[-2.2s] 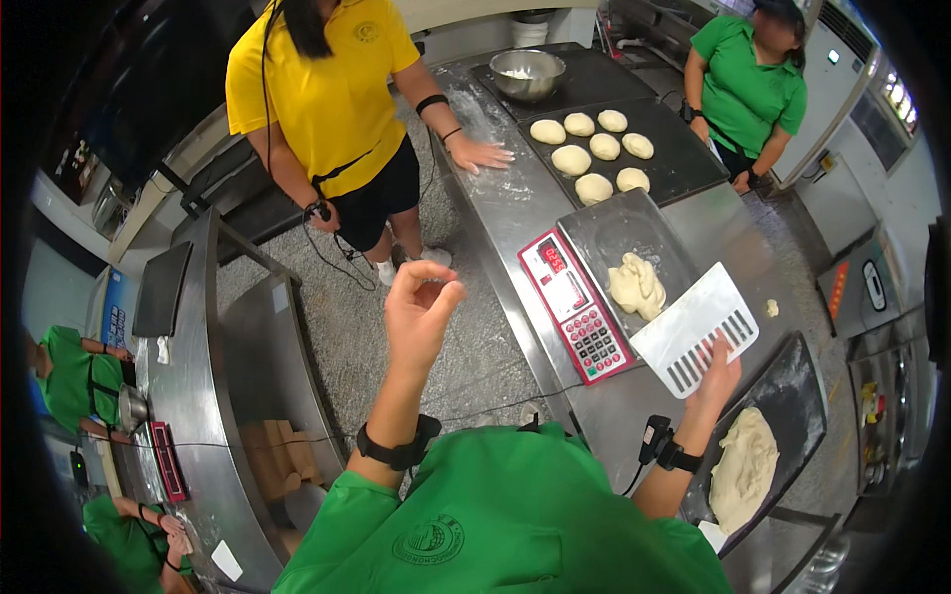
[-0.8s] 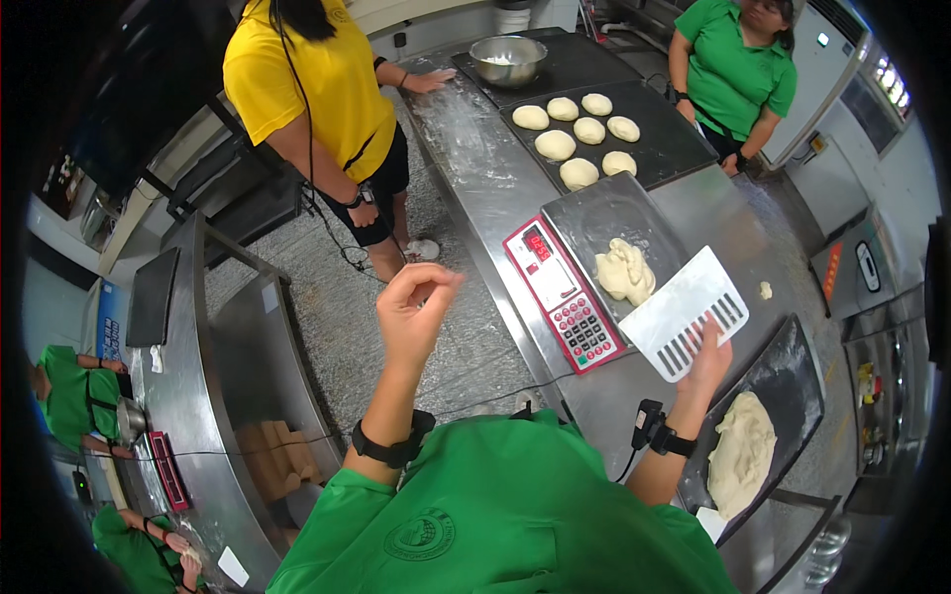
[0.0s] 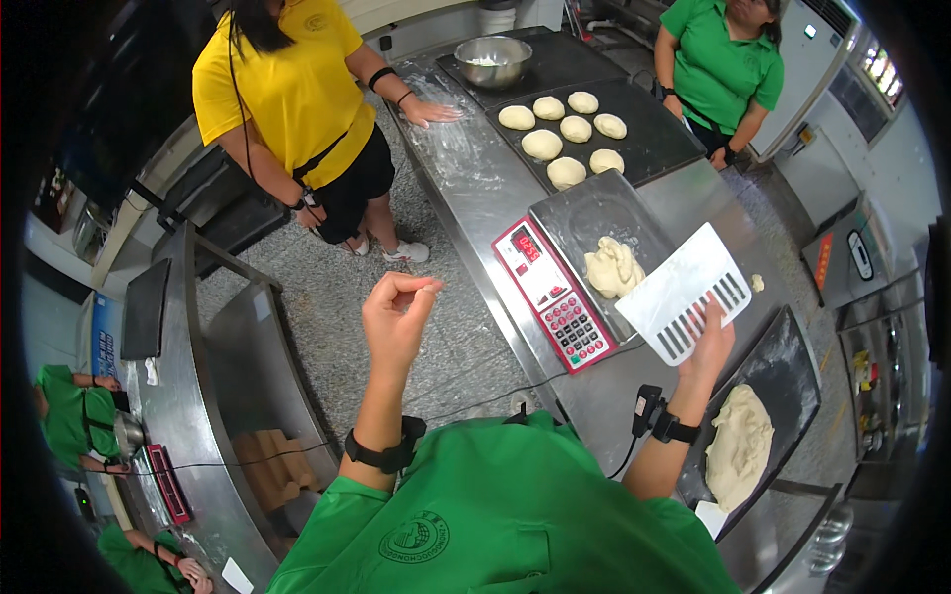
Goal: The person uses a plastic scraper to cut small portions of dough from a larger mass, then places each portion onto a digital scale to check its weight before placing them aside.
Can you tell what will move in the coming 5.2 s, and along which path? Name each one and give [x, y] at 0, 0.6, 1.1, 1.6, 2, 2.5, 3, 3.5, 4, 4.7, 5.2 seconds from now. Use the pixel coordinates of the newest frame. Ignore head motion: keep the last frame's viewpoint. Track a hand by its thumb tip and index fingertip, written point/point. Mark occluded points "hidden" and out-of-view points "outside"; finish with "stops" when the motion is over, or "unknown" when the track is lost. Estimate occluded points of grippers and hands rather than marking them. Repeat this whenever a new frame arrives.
white slotted plastic scraper: [684, 294] [702, 305] [701, 309] stops
left hand: [427, 286]/[427, 286] [406, 281]/[417, 295] [397, 282]/[404, 289] [384, 281]/[390, 283] [386, 282]/[392, 284] [383, 289]/[393, 295] [378, 282]/[384, 299] [371, 279]/[385, 291] [379, 273]/[388, 287] [392, 280]/[388, 275] [381, 276]/[384, 275]
right hand: [714, 302]/[707, 292] [725, 313]/[722, 305] stops

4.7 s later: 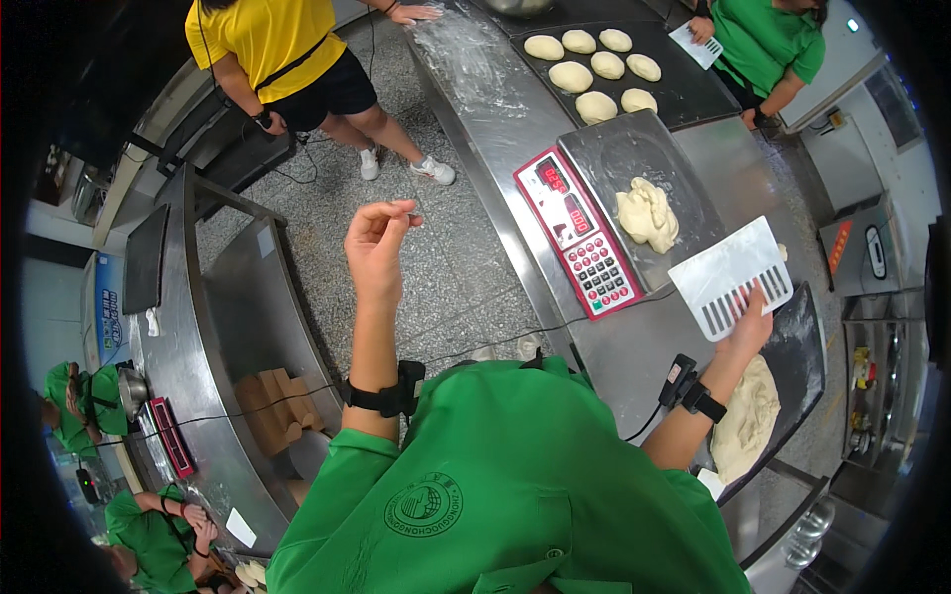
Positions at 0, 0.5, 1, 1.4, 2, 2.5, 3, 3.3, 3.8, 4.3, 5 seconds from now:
left hand: [401, 214]/[396, 208] [388, 210]/[392, 208] [390, 224]/[396, 227] [398, 209]/[406, 208] [389, 208]/[396, 218] [395, 215]/[399, 220] [401, 227]/[405, 232] [409, 238]/[417, 244] [413, 216]/[421, 219] [382, 217]/[393, 235] [392, 216]/[404, 230]
right hand: [756, 288]/[753, 278] [758, 291]/[755, 282] [753, 291]/[746, 285] [750, 288]/[745, 280] [750, 292]/[747, 286] [748, 288]/[742, 281] [744, 289]/[738, 283] [747, 292]/[741, 285] [748, 294]/[742, 288] [741, 295]/[736, 289] [741, 301]/[736, 294]

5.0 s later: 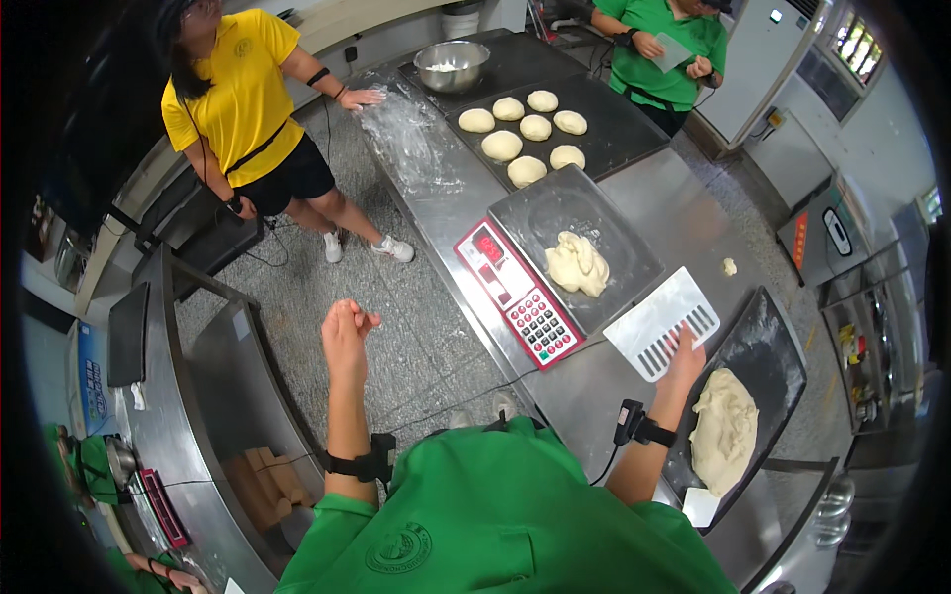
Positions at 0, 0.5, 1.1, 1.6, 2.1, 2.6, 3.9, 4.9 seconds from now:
white slotted plastic scraper: [661, 324] [663, 323] [667, 326] [668, 326] [698, 322] [706, 302] [651, 293] [637, 304]
left hand: [345, 303]/[356, 315] [351, 306]/[352, 313] [361, 307]/[360, 302] [369, 304]/[371, 301] [353, 306]/[364, 312] [367, 307]/[364, 308] [351, 265]/[348, 270] [568, 238]/[574, 223]
right hand: [686, 329]/[681, 323] [688, 326]/[684, 320] [690, 329]/[686, 323] [691, 329]/[687, 323] [716, 333]/[715, 322] [727, 318]/[725, 308] [673, 289]/[667, 286] [655, 302]/[650, 297]

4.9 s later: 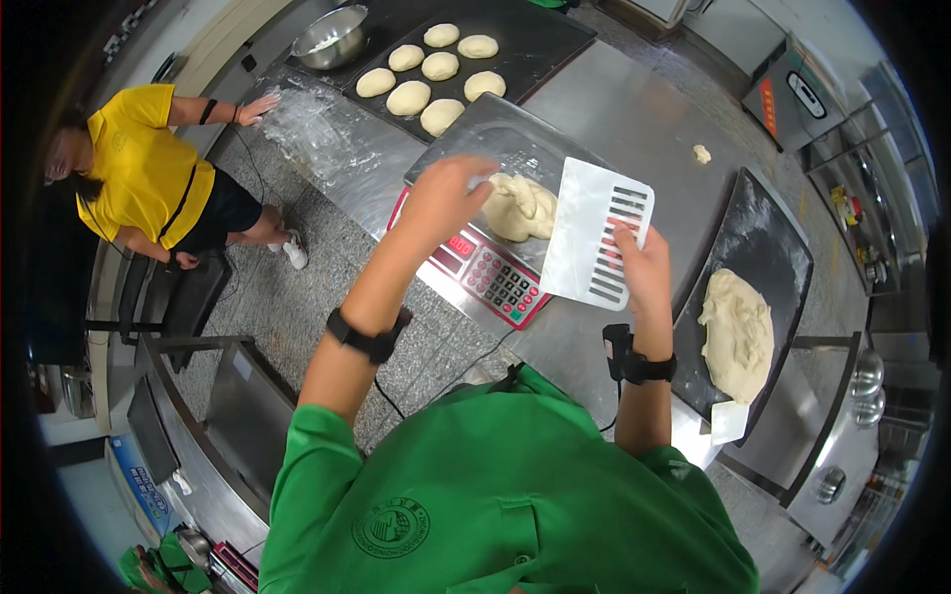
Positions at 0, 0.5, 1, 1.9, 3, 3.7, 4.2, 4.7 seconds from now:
white slotted plastic scraper: [597, 233] [581, 221] [564, 208] [494, 199] [500, 177] [637, 204] [808, 359] [784, 319]
small dough scrap: hidden hidden hidden hidden [494, 147] [741, 282] [816, 348] hidden
left hand: [489, 184]/[492, 164] [487, 174]/[506, 172] [489, 189]/[491, 178] [474, 187]/[468, 188] [484, 153]/[493, 137] [412, 156]/[422, 144] [312, 245]/[329, 233] [291, 278]/[308, 266]

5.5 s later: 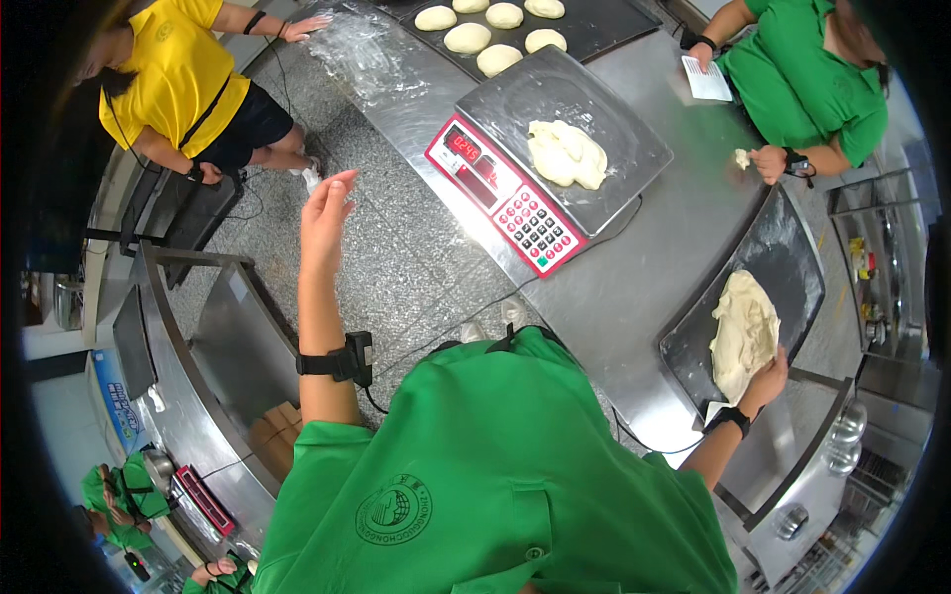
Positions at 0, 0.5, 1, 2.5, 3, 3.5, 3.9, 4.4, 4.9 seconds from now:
white slotted plastic scraper: [802, 322] [808, 315] [594, 142] [552, 125] [558, 127] [545, 115] [567, 166] [499, 164] [576, 137]
small dough scrap: hidden hidden hidden hidden hidden [499, 114] [499, 114] [502, 110] [618, 62]
left hand: [338, 181]/[352, 173] [386, 177]/[391, 165] [522, 127]/[540, 108] unknown
right hand: [773, 361]/[782, 346] [796, 342]/[806, 332] [623, 126]/[620, 127] [561, 93]/[567, 97] [578, 97]/[585, 99] [567, 91]/[571, 97] [598, 149]/[595, 145] [525, 160]/[528, 148] [615, 151]/[608, 137]

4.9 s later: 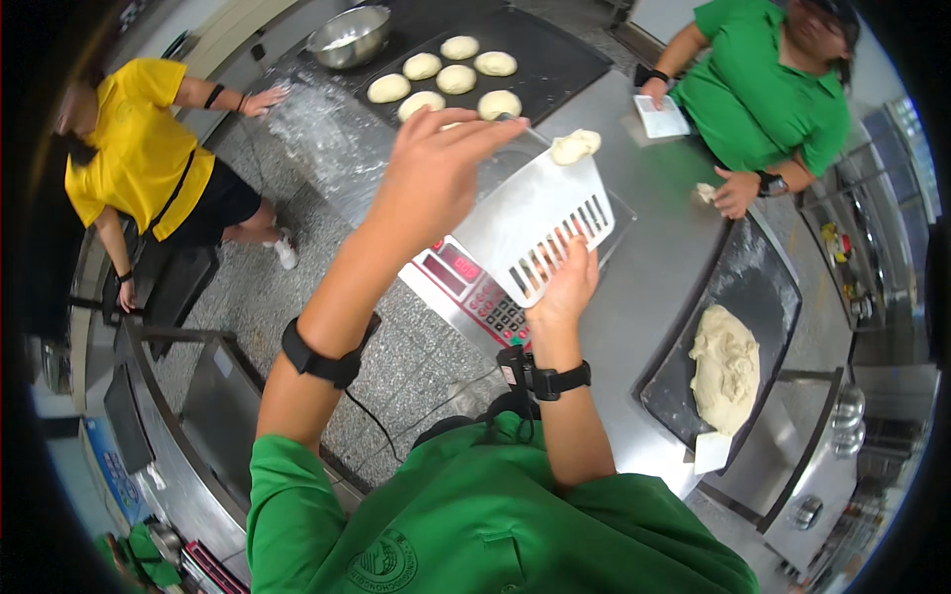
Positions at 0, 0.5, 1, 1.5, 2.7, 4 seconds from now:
white slotted plastic scraper: [538, 226] [743, 390] [777, 391] [777, 407] [651, 250] [527, 253]
left hand: [459, 157]/[518, 126] [361, 282]/[371, 254] [334, 314]/[337, 290] [340, 341]/[343, 317] [428, 340]/[432, 314] [504, 282]/[492, 253]
right hand: [577, 236]/[569, 220] [747, 410]/[750, 402] [771, 412]/[777, 410] [792, 421]/[791, 419] [677, 258]/[684, 244] [538, 242]/[543, 238]

